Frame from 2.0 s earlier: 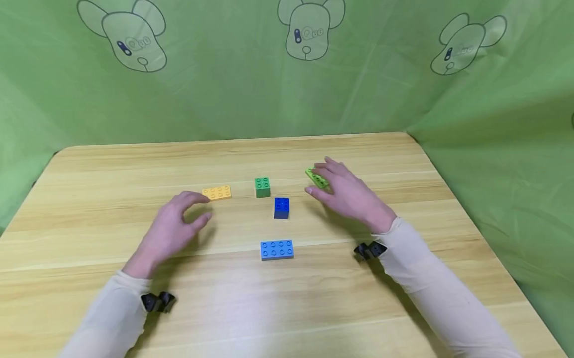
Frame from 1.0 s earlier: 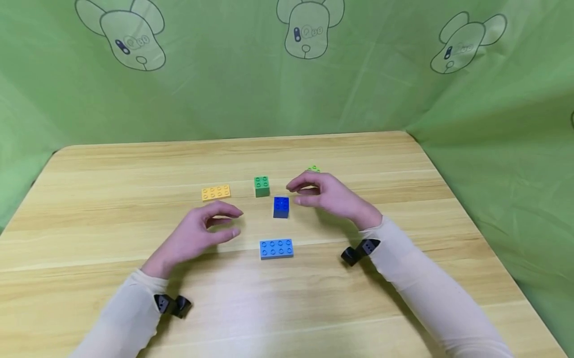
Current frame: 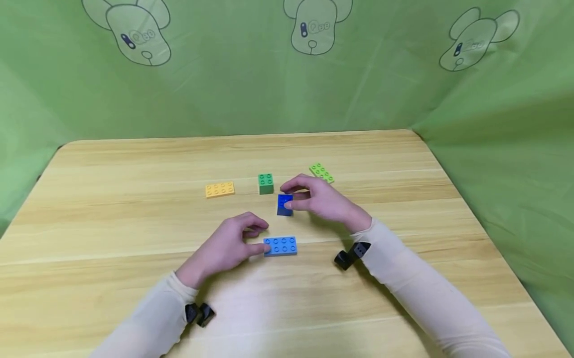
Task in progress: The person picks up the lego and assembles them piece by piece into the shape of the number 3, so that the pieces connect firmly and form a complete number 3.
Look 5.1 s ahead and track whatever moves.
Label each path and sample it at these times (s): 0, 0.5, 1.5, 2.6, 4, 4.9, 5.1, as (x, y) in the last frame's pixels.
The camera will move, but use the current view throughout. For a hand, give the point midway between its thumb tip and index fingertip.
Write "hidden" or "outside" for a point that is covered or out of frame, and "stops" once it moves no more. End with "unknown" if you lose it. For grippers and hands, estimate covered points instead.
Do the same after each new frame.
dark blue square brick: (284, 205) (285, 205) (285, 206) (289, 226) (289, 235) stops
right hand: (298, 197) (297, 199) (297, 200) (300, 223) (300, 234) stops

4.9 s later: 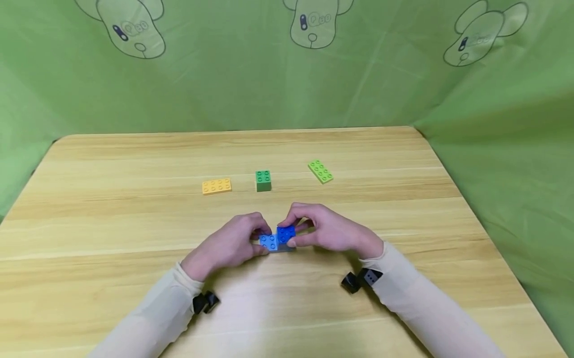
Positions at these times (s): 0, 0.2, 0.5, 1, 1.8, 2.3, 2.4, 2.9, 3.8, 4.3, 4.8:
left hand: (285, 243) (285, 243) (284, 243) (285, 243) (259, 204) (247, 191) (245, 189) (229, 182) (229, 188) stops

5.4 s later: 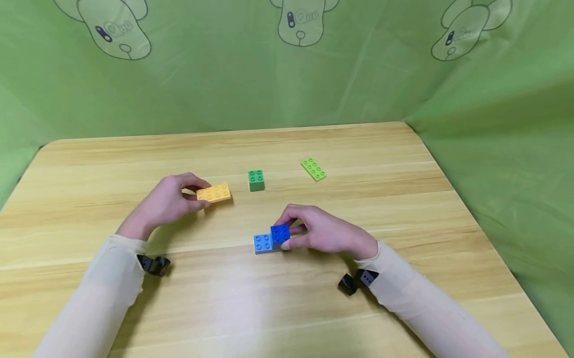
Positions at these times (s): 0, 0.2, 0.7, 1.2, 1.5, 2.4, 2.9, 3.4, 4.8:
yellow flat lego plate: (213, 193) (218, 196) (225, 198) (229, 201) (233, 204) (256, 216) (267, 225) (272, 231) (272, 233)
left hand: (224, 196) (227, 199) (235, 203) (240, 205) (243, 209) (266, 221) (276, 229) (281, 235) (282, 237)

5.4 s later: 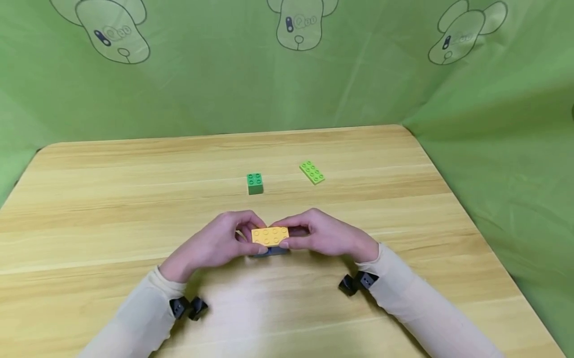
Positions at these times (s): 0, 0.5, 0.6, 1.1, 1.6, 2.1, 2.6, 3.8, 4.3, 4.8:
left hand: (281, 242) (264, 213) (260, 203) (257, 180) (260, 177) (266, 177) (270, 180) (273, 187) stops

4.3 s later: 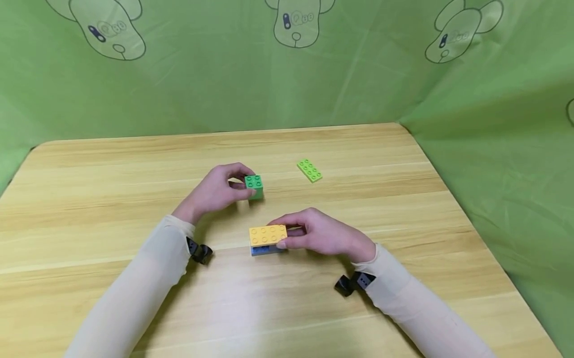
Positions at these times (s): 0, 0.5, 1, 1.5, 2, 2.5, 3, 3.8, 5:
green square brick: (254, 186) (255, 190) (263, 192) (271, 199) (276, 209) (278, 219) (280, 224) stops
left hand: (270, 185) (271, 189) (279, 192) (287, 200) (292, 210) (295, 223) (297, 228) stops

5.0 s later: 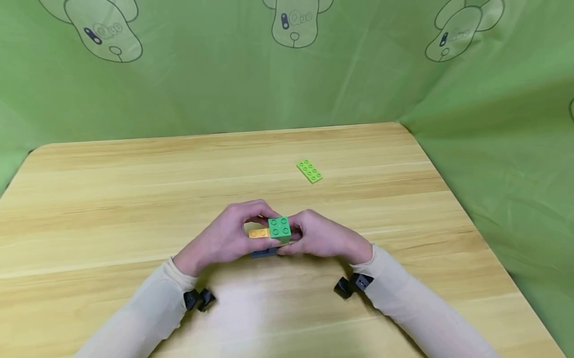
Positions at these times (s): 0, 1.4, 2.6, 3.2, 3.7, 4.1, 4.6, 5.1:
left hand: (295, 234) (291, 235) (283, 168) (288, 155) (307, 160) (318, 165) (324, 167) (321, 171)

